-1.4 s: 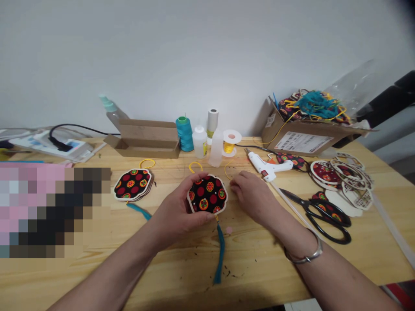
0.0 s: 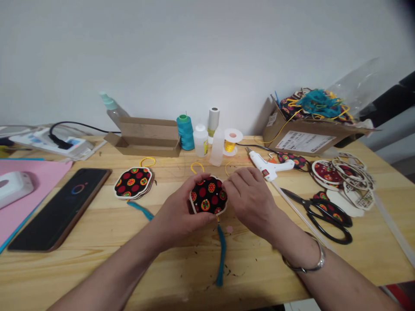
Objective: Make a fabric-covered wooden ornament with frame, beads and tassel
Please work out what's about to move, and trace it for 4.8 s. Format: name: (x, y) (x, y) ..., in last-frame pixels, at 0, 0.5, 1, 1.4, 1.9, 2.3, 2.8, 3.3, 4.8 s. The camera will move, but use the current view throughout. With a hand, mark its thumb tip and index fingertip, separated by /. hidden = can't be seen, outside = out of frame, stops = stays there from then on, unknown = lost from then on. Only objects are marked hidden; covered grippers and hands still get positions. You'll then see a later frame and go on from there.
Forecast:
right hand: (226, 188)/(227, 190) (227, 190)/(226, 193) (224, 194)/(224, 197) (226, 185)/(227, 190) (230, 179)/(229, 185) (233, 176)/(231, 183) (251, 166)/(250, 168) (225, 188)/(224, 189) (234, 177)/(229, 187)

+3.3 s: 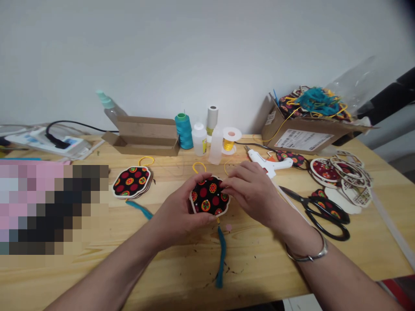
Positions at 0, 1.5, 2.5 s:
left hand: (216, 217)/(212, 177) (217, 219)/(213, 176) (206, 202)/(208, 183)
right hand: (224, 186)/(223, 187) (232, 175)/(228, 186) (227, 188)/(228, 196)

